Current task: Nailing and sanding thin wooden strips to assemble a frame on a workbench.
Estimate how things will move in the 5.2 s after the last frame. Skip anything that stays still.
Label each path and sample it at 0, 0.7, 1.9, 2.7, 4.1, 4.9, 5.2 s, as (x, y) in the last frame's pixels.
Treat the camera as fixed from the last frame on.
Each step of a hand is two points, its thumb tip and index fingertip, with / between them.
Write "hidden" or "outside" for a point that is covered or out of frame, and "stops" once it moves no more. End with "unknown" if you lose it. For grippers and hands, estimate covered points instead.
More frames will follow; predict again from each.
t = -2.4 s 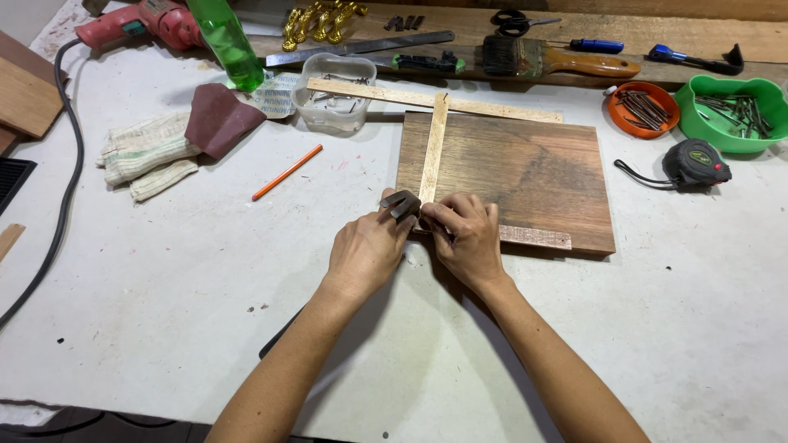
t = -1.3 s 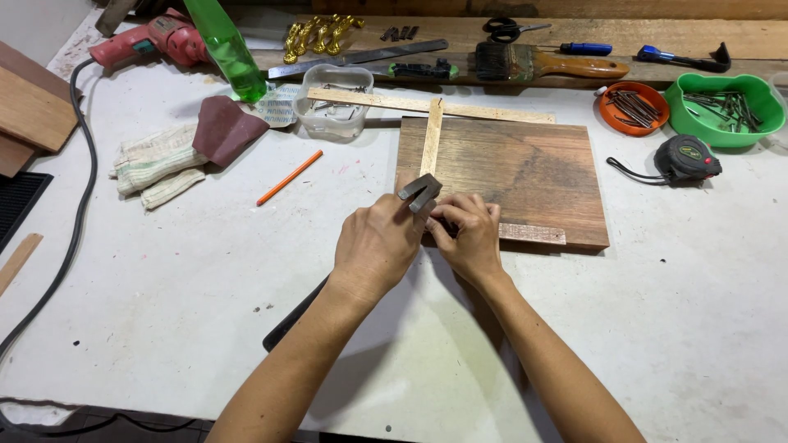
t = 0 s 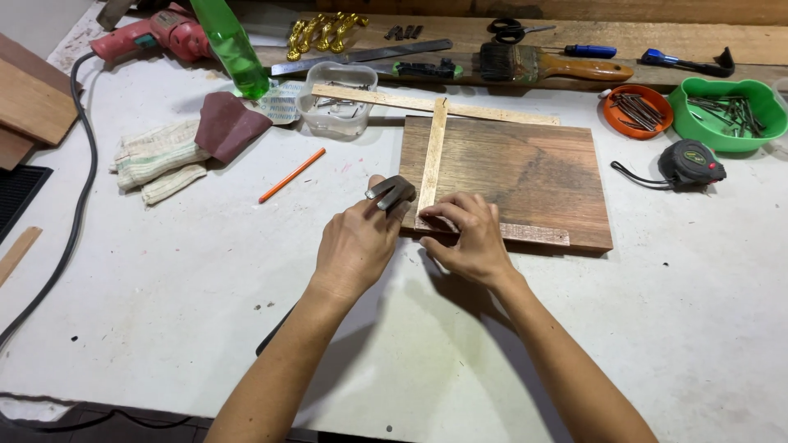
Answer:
claw hammer with black handle: (366, 228) (372, 235) (386, 224) (366, 242) (380, 241) (370, 237) (362, 239)
left hand: (403, 209)/(389, 219) (415, 211)/(397, 210) (431, 200)/(415, 196) (428, 214)/(416, 204) (412, 214)/(410, 206) (407, 213)/(399, 207) (393, 221)/(387, 207)

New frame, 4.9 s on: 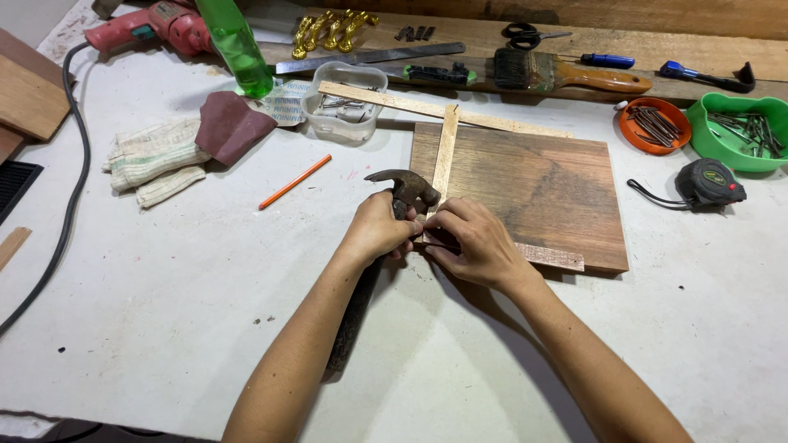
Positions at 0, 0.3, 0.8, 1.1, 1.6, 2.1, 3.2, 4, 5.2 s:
claw hammer with black handle: (378, 251) (370, 253) (367, 256) (373, 260) (403, 220) (428, 186) (421, 194) (425, 196) (421, 170)
left hand: (418, 228)/(409, 220) (402, 235)/(396, 220) (403, 238)/(392, 218) (410, 225)/(401, 221) (434, 186)/(428, 167) (460, 179)/(432, 152) (455, 180)/(435, 157) (456, 183)/(440, 158) (442, 167)/(420, 157)
right hand: (433, 252)/(431, 229) (428, 249)/(422, 230) (426, 249)/(422, 238) (436, 246)/(447, 230) (466, 244)/(454, 210) (451, 214)/(454, 177) (464, 259)/(463, 225) (486, 259)/(476, 234) (459, 230)/(463, 186)

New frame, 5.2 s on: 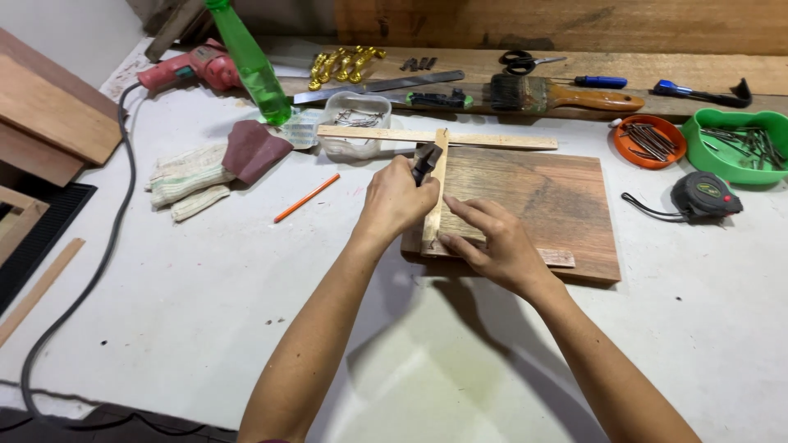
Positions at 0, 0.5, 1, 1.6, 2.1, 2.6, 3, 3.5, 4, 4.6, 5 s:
claw hammer with black handle: (409, 187) (298, 243) (224, 219) (202, 174) (181, 197) (175, 210) (175, 209) (175, 209) (175, 209) hidden hidden
left hand: (429, 183)/(411, 175) (333, 217)/(322, 186) (257, 202)/(253, 170) (228, 160)/(228, 132) (194, 159)/(177, 139) (190, 168)/(180, 159) (200, 161)/(189, 148) (301, 195)/(296, 181) (429, 215)/(426, 200) (674, 259)/(674, 242) outside
right hand: (445, 241)/(448, 200) (345, 235)/(348, 176) (272, 218)/(262, 172) (248, 171)/(239, 135) (214, 154)/(191, 142) (214, 166)/(192, 152) (223, 170)/(202, 148) (310, 206)/(300, 178) (438, 231)/(434, 197) (671, 279)/(686, 241) outside

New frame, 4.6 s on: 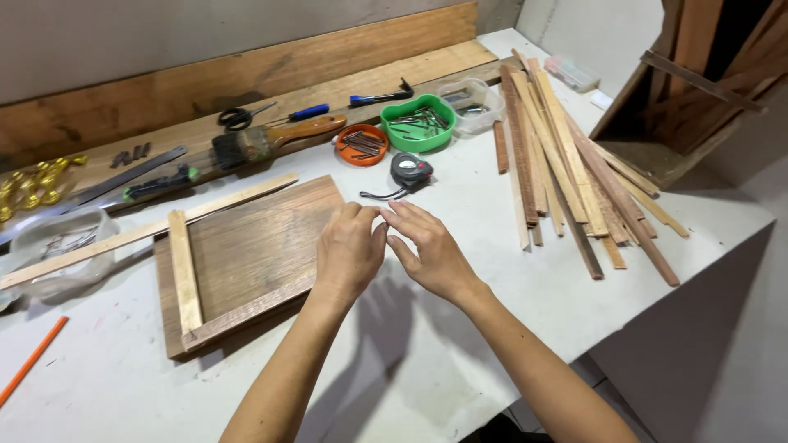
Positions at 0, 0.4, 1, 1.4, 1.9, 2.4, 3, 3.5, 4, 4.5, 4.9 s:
short pinkish wooden strip: hidden hidden hidden hidden hidden hidden hidden (621, 167) (627, 173) (627, 173) (552, 144)
pile of long thin wooden strips: (569, 160) (569, 160) (570, 148) (568, 154) (564, 153) (569, 152) (563, 153) (563, 149) (561, 148) stops
left hand: (384, 225)/(379, 213) (489, 207)/(484, 198) (569, 193)/(595, 164) (558, 186)/(572, 173) (557, 186)/(575, 174) (556, 181)/(573, 168) (609, 201)/(604, 181) (591, 192)/(594, 173) (613, 169)/(596, 175) (585, 156)/(579, 159) (559, 161)/(550, 161)
right hand: (391, 241)/(383, 209) (494, 219)/(492, 191) (585, 215)/(603, 183) (561, 212)/(567, 194) (615, 211)/(627, 188) (593, 203)/(585, 180) (622, 212)/(629, 195) (648, 200)/(647, 182) (632, 195)/(634, 171) (625, 182)/(628, 163) (567, 182)/(570, 150)

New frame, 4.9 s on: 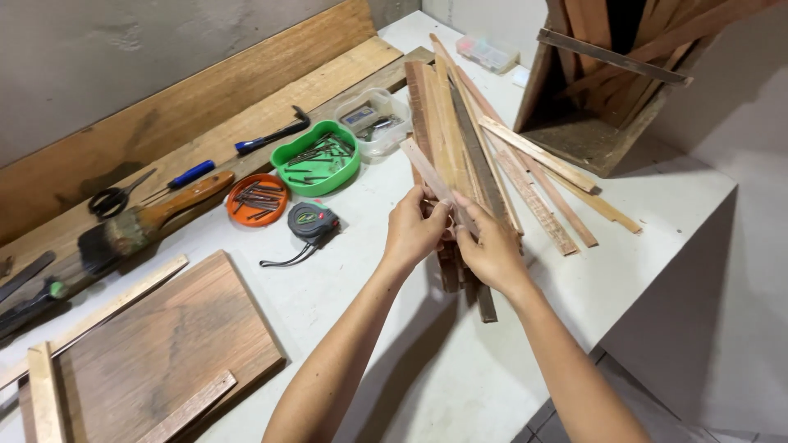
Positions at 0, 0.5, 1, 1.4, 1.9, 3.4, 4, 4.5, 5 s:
short pinkish wooden strip: (436, 185) (318, 260) (174, 367) outside outside outside outside outside outside
left hand: (448, 203)/(441, 202) (313, 258)/(312, 257) (145, 374)/(134, 370) outside outside outside outside outside outside
right hand: (462, 227)/(456, 189) (338, 280)/(344, 254) (208, 375)/(210, 350) outside outside outside outside outside outside

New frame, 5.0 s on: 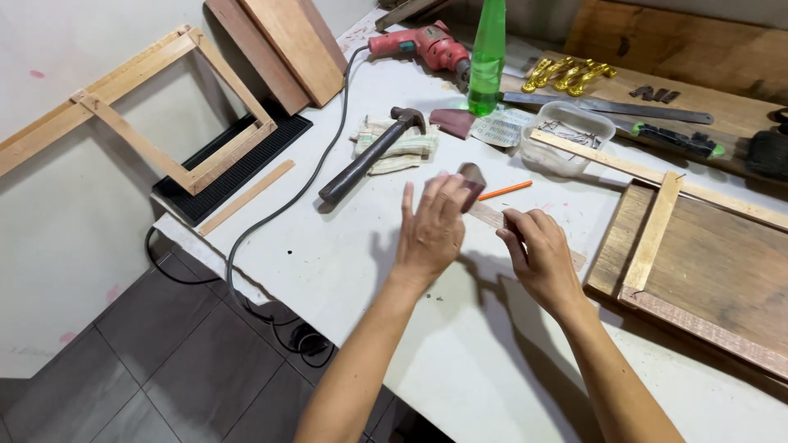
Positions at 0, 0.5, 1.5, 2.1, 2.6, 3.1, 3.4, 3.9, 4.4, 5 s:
folded maroon sandpaper: (465, 187) (433, 187) (470, 194) (482, 198) (493, 203) (490, 205) (443, 180) (438, 189) (446, 222) (402, 230)
short pinkish wooden strip: (507, 225) (479, 221) (490, 218) (471, 206) (473, 201) (469, 205) (468, 218) (462, 226) (441, 242) (421, 253)
left hand: (463, 218)/(472, 192) (436, 216)/(438, 204) (471, 219)/(473, 217) (475, 223)/(478, 221) (474, 225)/(481, 222) (466, 224)/(474, 220) (434, 204)/(438, 198) (428, 220)/(430, 188) (429, 248)/(431, 237) (392, 262)/(393, 236)
right hand: (500, 232)/(505, 215) (471, 227)/(472, 211) (488, 228)/(490, 218) (492, 227)/(487, 230) (500, 222)/(495, 237) (498, 229)/(496, 242) (491, 229)/(481, 236) (483, 239)/(477, 233) (452, 258)/(461, 249) (431, 267)/(434, 251)

